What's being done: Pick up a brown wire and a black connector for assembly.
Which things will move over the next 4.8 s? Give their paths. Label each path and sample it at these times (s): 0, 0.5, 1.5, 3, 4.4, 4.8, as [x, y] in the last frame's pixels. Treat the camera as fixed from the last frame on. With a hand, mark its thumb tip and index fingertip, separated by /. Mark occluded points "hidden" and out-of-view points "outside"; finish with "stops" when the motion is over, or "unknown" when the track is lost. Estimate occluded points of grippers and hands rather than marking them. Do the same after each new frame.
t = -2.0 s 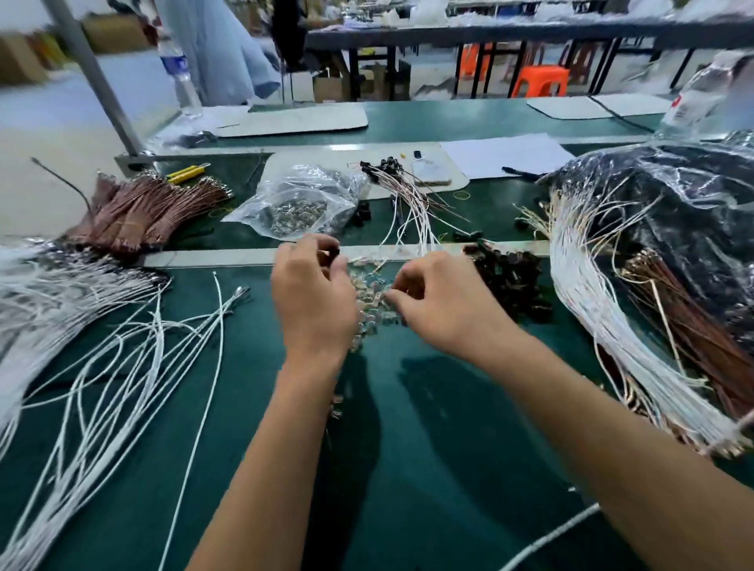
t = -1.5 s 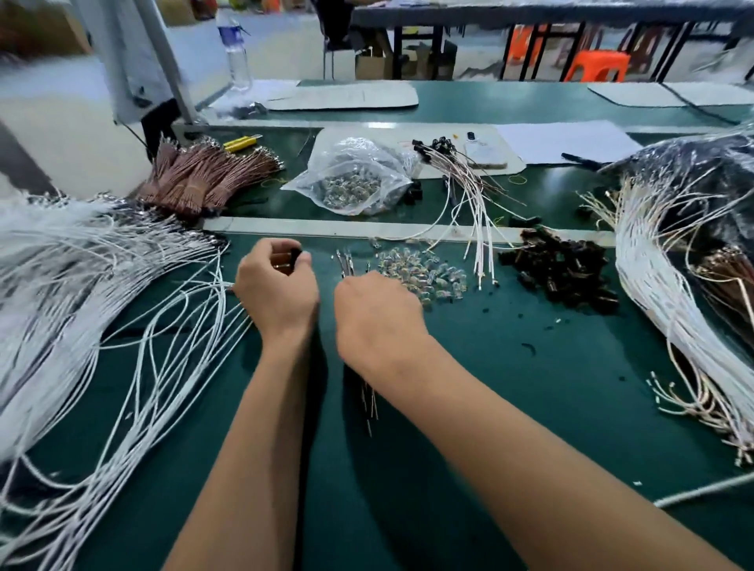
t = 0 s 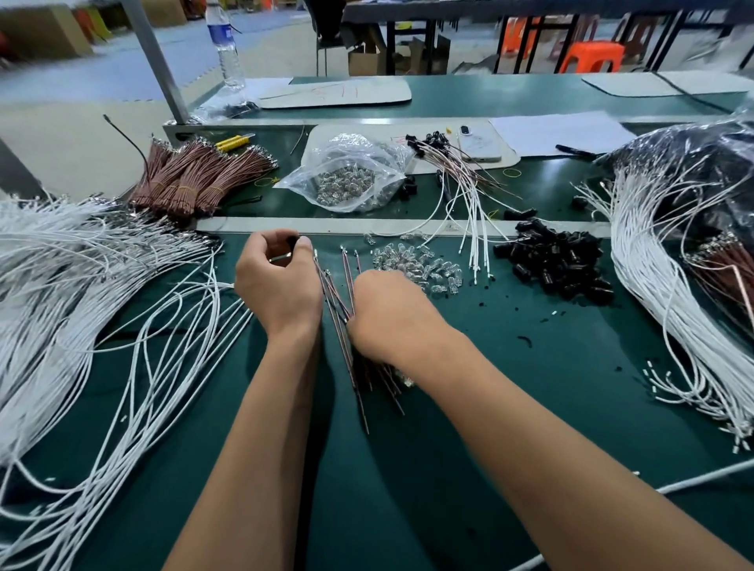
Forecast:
black connector socket: [292, 241] [448, 277] [466, 283] [507, 266] [484, 264] [481, 268]
short brown wire: hidden [501, 269] [590, 233] [488, 332] [459, 354] [454, 351]
left hand: [301, 238]/[299, 236] [454, 288]/[441, 274] [472, 299]/[449, 269] [501, 311]/[491, 311] [469, 293]/[470, 289] [459, 288]/[466, 290]
right hand: [366, 318]/[373, 320] [515, 246]/[511, 240] [526, 248]/[526, 248] [511, 258]/[509, 253] [478, 275]/[495, 246] [474, 279]/[493, 249]

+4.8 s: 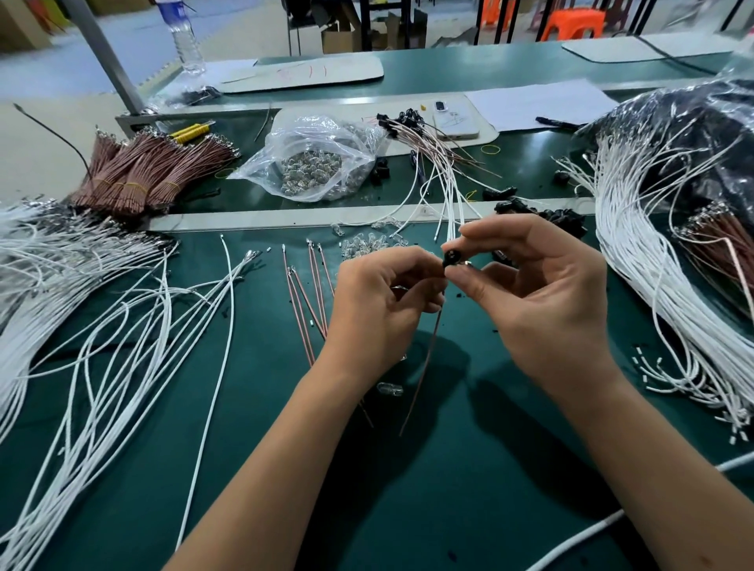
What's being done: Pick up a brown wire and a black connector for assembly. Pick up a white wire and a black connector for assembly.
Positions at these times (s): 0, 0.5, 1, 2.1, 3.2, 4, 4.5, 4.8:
black connector socket: [451, 258] [472, 256] [460, 253] [449, 260] [172, 180] [297, 267] [428, 230] [450, 239]
short brown wire: [428, 351] [432, 379] [415, 375] [421, 354] [185, 337] [269, 352] [399, 327] [419, 366]
long white wire: [217, 389] [217, 389] [217, 389] [217, 389] [217, 389] [307, 213] [444, 236] [468, 222]
left hand: [431, 281]/[439, 282] [467, 296]/[464, 296] [458, 291]/[450, 286] [444, 275]/[439, 273] [197, 193]/[183, 186] [319, 289]/[301, 271] [448, 257]/[433, 237] [469, 256]/[452, 237]
right hand: [444, 271]/[463, 237] [482, 251]/[477, 238] [457, 267]/[468, 237] [443, 275]/[463, 243] [275, 279]/[306, 313] [308, 201]/[317, 221] [457, 223]/[454, 263] [451, 291]/[465, 307]

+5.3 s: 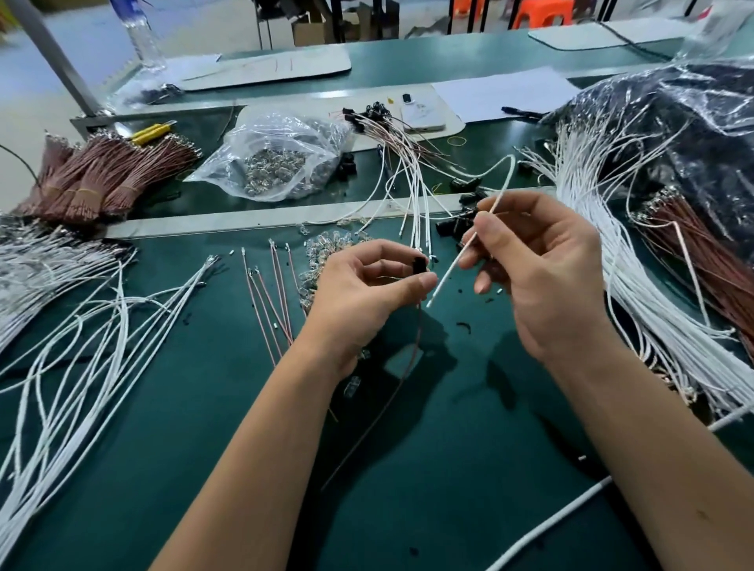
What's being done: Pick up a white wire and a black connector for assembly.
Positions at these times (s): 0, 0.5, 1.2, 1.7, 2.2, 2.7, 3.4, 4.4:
short brown wire: [395, 392] [392, 376] [390, 378] [376, 382] [367, 381] [363, 386] [354, 389] hidden
long white wire: [509, 165] [570, 168] [574, 209] [560, 236] [555, 250] [560, 257] [574, 242] [573, 248]
right hand: [475, 219]/[479, 214] [522, 190]/[539, 186] [499, 208]/[509, 211] [467, 224]/[470, 225] [461, 230]/[460, 236] [454, 241]/[453, 247] [452, 246]/[459, 245] [450, 236]/[456, 255]

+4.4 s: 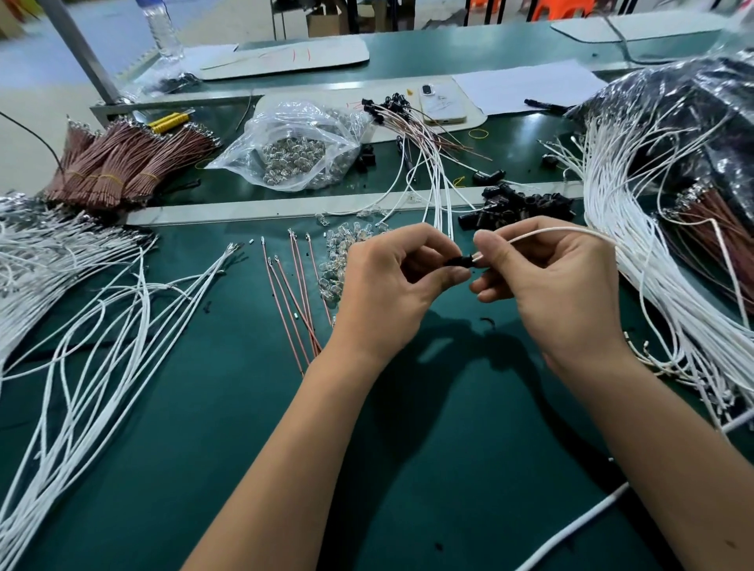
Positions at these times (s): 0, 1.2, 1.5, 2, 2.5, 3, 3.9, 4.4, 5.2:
black connector socket: [459, 261] [409, 207] [407, 221] [267, 197] [395, 211] [414, 231] [433, 246] [446, 262] [445, 251]
short brown wire: hidden [381, 317] [382, 343] [388, 352] [394, 360] [398, 378] [398, 378] [400, 357] [395, 349]
long white wire: [613, 240] [535, 221] [530, 241] [259, 115] [390, 174] [428, 311] [461, 415] [486, 411] [584, 450]
left hand: [467, 272]/[453, 260] [420, 226]/[410, 216] [416, 239]/[417, 222] [307, 190]/[305, 177] [406, 229]/[400, 216] [428, 246]/[413, 235] [452, 271]/[437, 240] [464, 285]/[443, 256] [461, 278]/[453, 244]
right hand: [479, 227]/[484, 247] [426, 298]/[438, 321] [427, 305]/[440, 327] [408, 304]/[393, 284] [417, 315]/[430, 343] [419, 279]/[418, 300] [422, 298]/[430, 314] [443, 273]/[440, 275] [454, 264]/[440, 264]

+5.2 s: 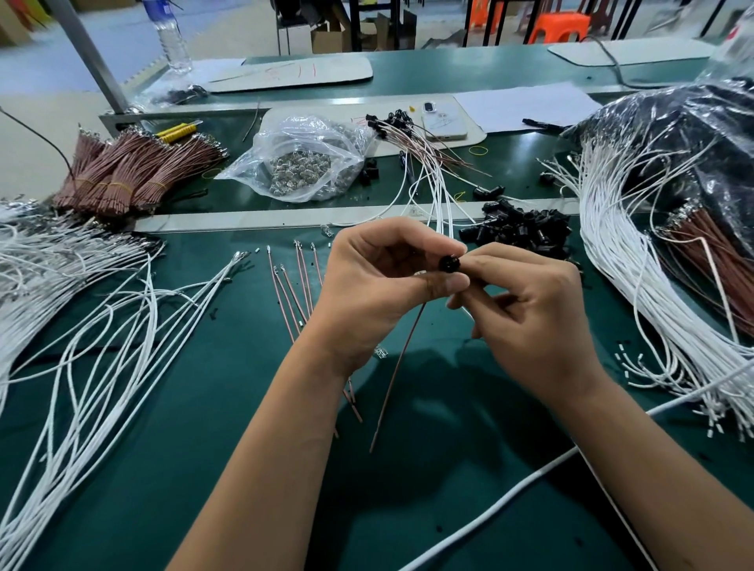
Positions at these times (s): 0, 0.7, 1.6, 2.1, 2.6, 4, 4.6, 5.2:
black connector socket: [449, 264] [455, 269] [453, 262] [445, 253] [454, 263] [464, 266] [465, 261] [469, 266]
short brown wire: [401, 357] [398, 360] [400, 349] [408, 342] [409, 345] [394, 355] [412, 343] [415, 346]
long white wire: [582, 457] [586, 458] [607, 486] [617, 494] [645, 534] hidden [645, 527] hidden
left hand: [464, 289]/[457, 257] [469, 293]/[460, 255] [466, 288]/[458, 256] [460, 280]/[452, 251] [465, 288]/[457, 261] [472, 291]/[468, 247] [476, 287]/[469, 256] [482, 292]/[463, 257]
right hand: [457, 276]/[443, 276] [448, 276]/[442, 283] [457, 275]/[453, 283] [458, 265]/[454, 254] [466, 266]/[459, 264] [467, 272]/[465, 283] [454, 272]/[457, 281] [454, 273]/[463, 286]

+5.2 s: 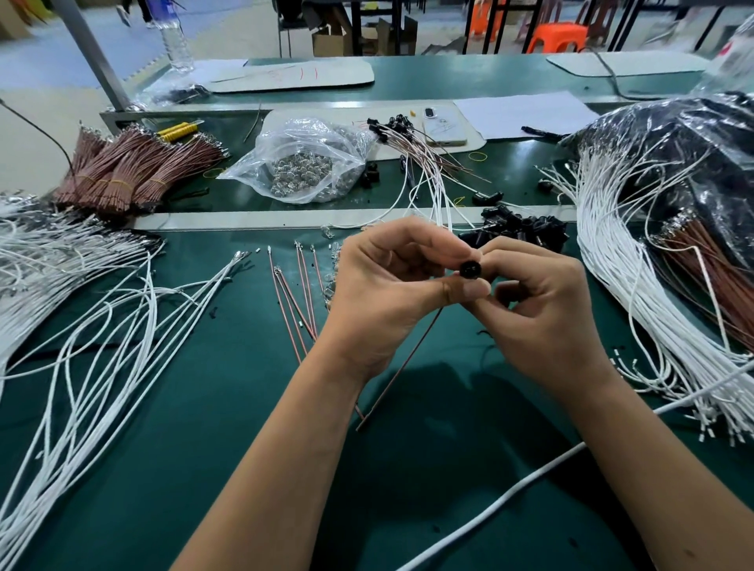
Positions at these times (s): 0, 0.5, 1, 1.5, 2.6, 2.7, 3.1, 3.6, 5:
black connector socket: [470, 270] [454, 249] [324, 192] [390, 227] [426, 271] [428, 272] [431, 277] [432, 289] [436, 194]
short brown wire: [416, 347] [418, 345] [339, 304] [357, 308] hidden hidden [259, 369] [248, 381] [422, 259]
long white wire: hidden hidden [423, 408] [424, 422] [404, 424] [400, 424] [372, 440] [367, 446] [438, 394]
small clear bulb: hidden hidden hidden hidden [444, 269] [444, 270] [447, 274] [445, 287] hidden
left hand: [482, 296]/[465, 261] [469, 276]/[448, 245] [333, 203]/[337, 192] [404, 250]/[392, 220] [432, 293]/[425, 266] [432, 294]/[428, 269] [433, 296]/[436, 268] [431, 306]/[436, 281] [446, 206]/[430, 203]
right hand: [454, 276]/[463, 289] [438, 280]/[458, 302] [406, 325]/[402, 308] [405, 317]/[419, 311] [456, 269]/[452, 265] [455, 271]/[453, 267] [453, 281]/[452, 276] [448, 296]/[449, 293] [416, 283]/[412, 322]

